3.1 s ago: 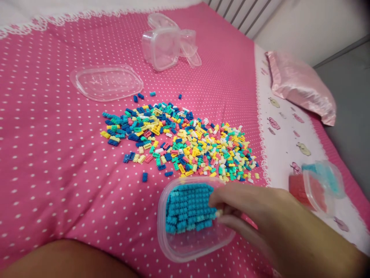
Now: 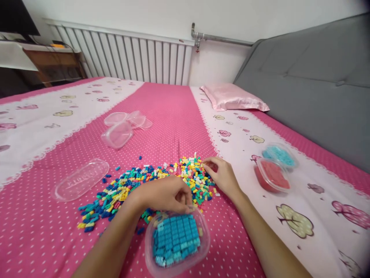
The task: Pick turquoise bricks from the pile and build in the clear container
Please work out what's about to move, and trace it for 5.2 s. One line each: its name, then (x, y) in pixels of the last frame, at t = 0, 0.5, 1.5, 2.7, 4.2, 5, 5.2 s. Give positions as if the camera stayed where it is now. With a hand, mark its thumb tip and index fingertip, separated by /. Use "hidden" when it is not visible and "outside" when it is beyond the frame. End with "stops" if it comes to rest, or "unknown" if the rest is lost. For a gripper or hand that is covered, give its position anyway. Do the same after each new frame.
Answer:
small turquoise brick: hidden hidden hidden hidden (209, 182) (200, 195) (200, 199)
left hand: (186, 213)/(188, 212) (180, 174)/(181, 174) (185, 172)/(185, 173) (191, 209)/(189, 210) (191, 215)/(187, 217) (189, 214)/(186, 216) (188, 213)/(186, 215)
right hand: (201, 165)/(202, 159) (188, 173)/(188, 162) (208, 170)/(202, 168) (207, 222)/(197, 226) (212, 181)/(210, 183) (205, 197)/(201, 196) (201, 237)/(188, 249)

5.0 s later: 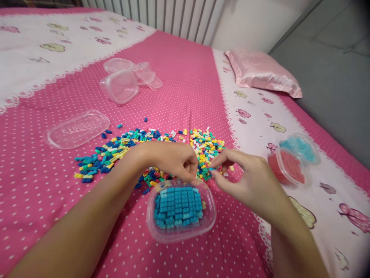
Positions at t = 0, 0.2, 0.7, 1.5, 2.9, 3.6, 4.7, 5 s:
small turquoise brick: (210, 169) (210, 173) (209, 185) (206, 206) hidden hidden hidden hidden
right hand: (215, 171)/(211, 170) (205, 209)/(190, 219) (200, 212)/(194, 225) (211, 198)/(203, 214) (197, 201)/(203, 217) (221, 160)/(216, 158) (210, 157)/(206, 155) (210, 161)/(205, 156)

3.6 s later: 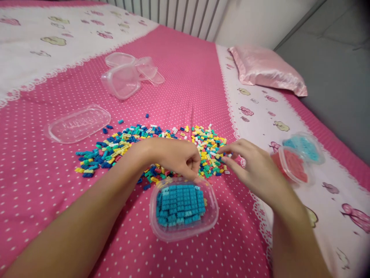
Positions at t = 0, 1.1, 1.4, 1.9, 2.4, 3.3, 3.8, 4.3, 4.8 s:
small turquoise brick: hidden hidden hidden hidden (209, 154) (213, 165) (178, 222) hidden hidden
right hand: (223, 157)/(218, 155) (212, 154)/(207, 153) (212, 158)/(206, 154) (209, 158)/(206, 158) (212, 152)/(209, 154) (219, 163)/(212, 165) (186, 209)/(179, 223) (169, 213)/(174, 226) (172, 216)/(174, 228)

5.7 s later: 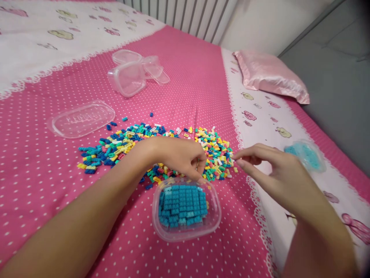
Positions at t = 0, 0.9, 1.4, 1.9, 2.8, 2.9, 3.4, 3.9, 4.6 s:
small turquoise brick: hidden hidden hidden (212, 157) (218, 151) (218, 150) hidden hidden (210, 155)
left hand: (203, 185)/(196, 181) (201, 183)/(193, 182) (201, 183)/(192, 182) (201, 183)/(194, 183) (203, 184)/(194, 183) (203, 183)/(195, 182) (215, 153)/(216, 152) (207, 150)/(208, 155) (213, 157)/(208, 152)
right hand: (237, 161)/(233, 162) (218, 156)/(211, 154) (218, 153)/(215, 154) (218, 158)/(210, 156) (221, 152)/(220, 151) (223, 151)/(221, 150) (214, 155)/(215, 154) (225, 148)/(219, 148) (212, 157)/(209, 155)

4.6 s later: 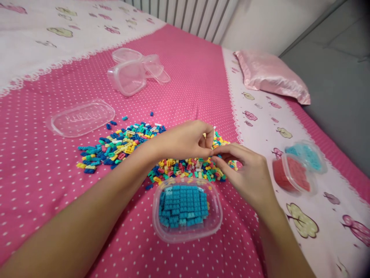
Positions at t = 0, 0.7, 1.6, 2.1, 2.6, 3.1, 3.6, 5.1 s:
small turquoise brick: (211, 155) (185, 223) hidden hidden hidden hidden hidden hidden
left hand: (215, 157)/(209, 152) (197, 169)/(191, 166) (198, 163)/(191, 164) (196, 163)/(189, 163) (198, 164)/(188, 168) (198, 166)/(192, 165) (193, 167)/(193, 165) (196, 165)/(191, 166)
right hand: (213, 157)/(210, 155) (201, 205)/(194, 218) (197, 212)/(193, 228) (203, 209)/(207, 226) (205, 211)/(203, 226) (200, 208)/(202, 230) (198, 218)/(203, 237) (218, 169)/(212, 168)

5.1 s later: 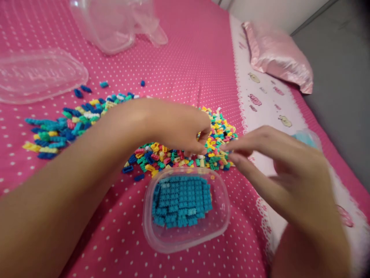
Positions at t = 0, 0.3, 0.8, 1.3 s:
left hand: (197, 151)/(190, 152) (201, 142)/(194, 147) (211, 122)/(212, 121) (190, 87)/(189, 90)
right hand: (228, 156)/(220, 155) (238, 123)/(231, 121) (234, 118)/(236, 110) (229, 112)/(230, 104)

